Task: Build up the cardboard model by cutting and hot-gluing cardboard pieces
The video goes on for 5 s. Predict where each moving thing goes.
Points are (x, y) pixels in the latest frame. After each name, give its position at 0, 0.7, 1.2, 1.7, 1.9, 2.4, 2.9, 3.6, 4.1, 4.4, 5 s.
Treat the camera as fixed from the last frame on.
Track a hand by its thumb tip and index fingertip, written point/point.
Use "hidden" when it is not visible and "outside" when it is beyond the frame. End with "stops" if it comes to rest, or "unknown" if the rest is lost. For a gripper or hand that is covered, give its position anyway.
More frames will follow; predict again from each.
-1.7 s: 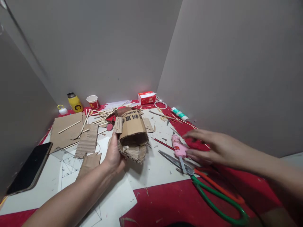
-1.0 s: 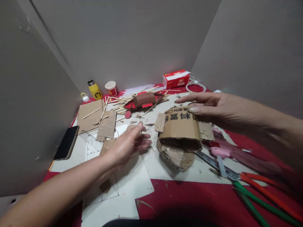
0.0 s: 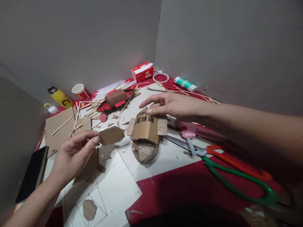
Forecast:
cardboard boat model with printed arched roof: (146, 134) (145, 129) (145, 130) (147, 130) (147, 130) (146, 133) (146, 132) (147, 132) (148, 133) (148, 132) (156, 131)
oval cardboard piece: (111, 136) (143, 141) (143, 142) (144, 151) (144, 156) (148, 146) (148, 145) (150, 143) (153, 143) (153, 143) (159, 143)
left hand: (98, 140)/(99, 137) (126, 141)/(130, 139) (128, 142)/(130, 142) unknown
right hand: (144, 113)/(140, 110) (141, 111)/(138, 107) (140, 111)/(138, 108) (142, 113)/(137, 110) (142, 112)/(137, 110) (143, 112)/(136, 110) (142, 112)/(136, 109) (143, 111)/(136, 108) (143, 112)/(136, 109) (141, 111)/(136, 109) (167, 151)/(154, 107)

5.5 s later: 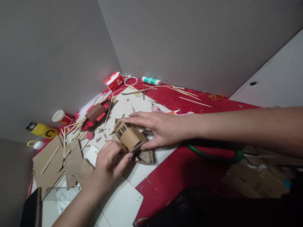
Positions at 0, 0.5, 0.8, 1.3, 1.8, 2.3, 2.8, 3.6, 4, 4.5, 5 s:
cardboard boat model with printed arched roof: (132, 137) (134, 138) (135, 138) (135, 139) (129, 145) (126, 148) (127, 146) (118, 141) (101, 156) (101, 152) (98, 153)
oval cardboard piece: (138, 147) (137, 148) (137, 148) (137, 148) (136, 155) (132, 157) (134, 155) (125, 150) (108, 168) (109, 164) (106, 165)
left hand: (131, 153)/(127, 156) (135, 156)/(132, 138) (135, 155)/(137, 139) (135, 157)/(134, 137) (111, 154)/(109, 140) (126, 163)/(115, 142) (127, 161)/(122, 143) (94, 146)/(99, 133) (81, 156)/(108, 138) (88, 161)/(108, 140) (83, 164)/(103, 138)
right hand: (141, 147)/(121, 121) (140, 148)/(118, 123) (140, 148)/(119, 123) (140, 148)/(119, 123) (143, 154)/(122, 129) (138, 153)/(118, 134) (138, 154)/(117, 135) (129, 149)/(105, 118) (113, 167)/(80, 137) (111, 164)/(79, 131) (112, 169)/(77, 133)

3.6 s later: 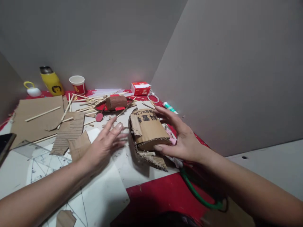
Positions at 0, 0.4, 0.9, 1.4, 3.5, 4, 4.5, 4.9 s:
cardboard boat model with printed arched roof: (149, 134) (133, 137) (136, 134) (135, 133) (121, 129) (126, 138) stops
oval cardboard piece: (152, 146) (136, 152) (139, 148) (138, 148) (120, 141) (120, 149) stops
scissors with green and orange handles: (181, 168) (181, 168) (181, 168) (181, 168) (199, 161) (172, 151) (175, 149) (176, 151)
left hand: (120, 125)/(119, 116) (118, 126)/(136, 126) (125, 134)/(133, 128) (124, 134)/(131, 124) (106, 124)/(117, 123) (113, 128)/(127, 133) (112, 130)/(127, 132) (115, 130)/(126, 132)
right hand: (152, 147)/(154, 108) (136, 153)/(139, 108) (136, 150)/(144, 102) (137, 155)/(144, 102) (205, 187)/(203, 168) (180, 168)/(197, 159) (190, 160)/(201, 157) (190, 158)/(204, 159)

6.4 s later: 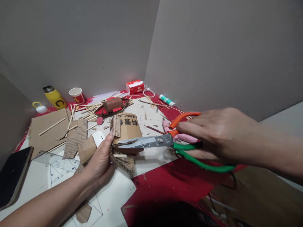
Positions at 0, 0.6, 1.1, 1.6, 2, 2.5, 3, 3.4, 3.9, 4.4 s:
cardboard boat model with printed arched roof: (126, 135) (124, 135) (110, 125) (107, 123) (108, 122) (115, 125) (117, 127) (124, 132) (131, 137) (128, 136)
oval cardboard piece: (128, 151) (125, 150) (107, 133) (106, 134) (109, 133) (118, 140) (119, 141) (127, 145) (135, 146) (130, 147)
scissors with green and orange handles: (167, 141) (172, 140) (169, 136) (166, 132) (169, 128) (170, 127) (173, 128) (177, 134) (176, 136) (176, 138)
left hand: (117, 131)/(128, 132) (112, 132)/(123, 130) (96, 125)/(117, 125) (95, 127)/(116, 125) (92, 125)/(114, 120) (99, 128)/(113, 122) (100, 129)/(113, 124) (108, 131)/(123, 129) (113, 135)/(129, 132) (112, 135)/(125, 132)

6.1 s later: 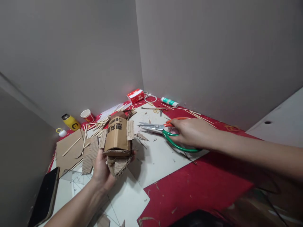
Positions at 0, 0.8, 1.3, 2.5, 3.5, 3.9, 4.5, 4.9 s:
cardboard boat model with printed arched roof: (118, 141) (146, 153) (150, 152) (151, 151) (151, 150) (149, 150) (147, 153) (141, 141)
oval cardboard piece: (117, 154) (147, 164) (155, 164) (156, 163) hidden hidden (148, 163) (141, 149)
left hand: (110, 145)/(121, 138) (129, 155)/(133, 157) (146, 176)/(147, 161) (145, 165)/(151, 161) (153, 162)/(158, 159) (151, 170)/(152, 157) (110, 136)/(116, 131) (120, 138)/(127, 136)

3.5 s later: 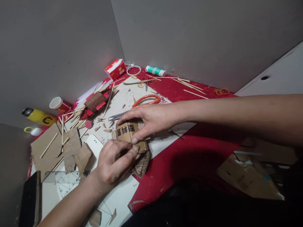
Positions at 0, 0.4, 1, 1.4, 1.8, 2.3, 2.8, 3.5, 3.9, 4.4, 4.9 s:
cardboard boat model with printed arched roof: (132, 139) (130, 141) (129, 143) (120, 130) (112, 141) (100, 129) (97, 130) (92, 135) (94, 135) (70, 140) (21, 161)
oval cardboard piece: hidden hidden (131, 155) (121, 140) (112, 154) (102, 139) (101, 137) (102, 150) (102, 144) (74, 145) (24, 173)
scissors with green and orange handles: (132, 110) (132, 110) (132, 110) (132, 110) (132, 110) (132, 110) (135, 112) (160, 93) (163, 111) (141, 112) (115, 116)
left hand: (135, 152)/(140, 150) (133, 164)/(133, 150) (75, 136)/(84, 127) (98, 130)/(105, 126) (106, 139)/(118, 131) (90, 135)/(96, 121) (86, 133)/(93, 121) (66, 135)/(78, 121) (72, 134)/(84, 120) (54, 140)/(67, 120) (6, 164)/(14, 135)
right hand: (133, 142)/(118, 126) (131, 142)/(116, 127) (122, 123)/(117, 123) (112, 107)/(106, 105) (109, 115)/(100, 114) (172, 113)/(166, 109) (148, 113)/(143, 113) (160, 99)/(162, 95) (152, 127)/(151, 107) (135, 133)/(140, 116) (106, 139)/(113, 115)

